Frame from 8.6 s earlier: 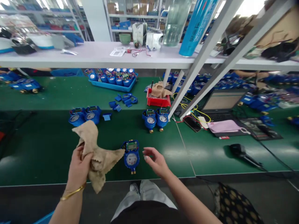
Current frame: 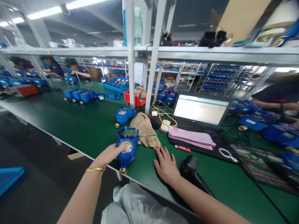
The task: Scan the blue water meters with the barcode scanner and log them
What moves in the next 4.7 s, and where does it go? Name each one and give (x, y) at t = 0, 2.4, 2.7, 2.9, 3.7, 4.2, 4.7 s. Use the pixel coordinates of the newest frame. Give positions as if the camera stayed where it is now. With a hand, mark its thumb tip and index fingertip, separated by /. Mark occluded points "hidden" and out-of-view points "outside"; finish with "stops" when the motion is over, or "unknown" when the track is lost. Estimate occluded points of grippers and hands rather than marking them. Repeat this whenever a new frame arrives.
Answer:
blue water meter: hidden hidden (114, 145) (115, 146) (132, 148) (127, 148) (125, 147)
black computer mouse: (283, 174) (277, 164) (277, 165) (277, 164) (279, 166) (281, 167) (275, 165)
right hand: (156, 160)/(156, 148) (272, 165)/(268, 157) (272, 164)/(267, 157) (271, 164)/(267, 157) (205, 171)/(199, 168) (277, 166)/(278, 160) (274, 165)/(272, 158)

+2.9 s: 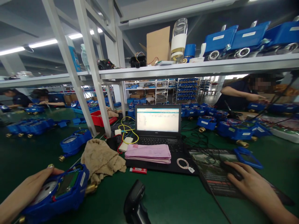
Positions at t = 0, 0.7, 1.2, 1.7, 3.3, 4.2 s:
blue water meter: (58, 192) (79, 191) (74, 191) (69, 191) (80, 190) (80, 190)
left hand: (52, 160)/(62, 171) (70, 165)/(76, 174) (65, 158)/(75, 170) (82, 161)/(76, 174) (96, 143)/(93, 150) unknown
right hand: (228, 171)/(225, 162) (146, 207)/(147, 203) (231, 173)/(234, 164) (230, 171)/(229, 162) (229, 171)/(230, 162) unknown

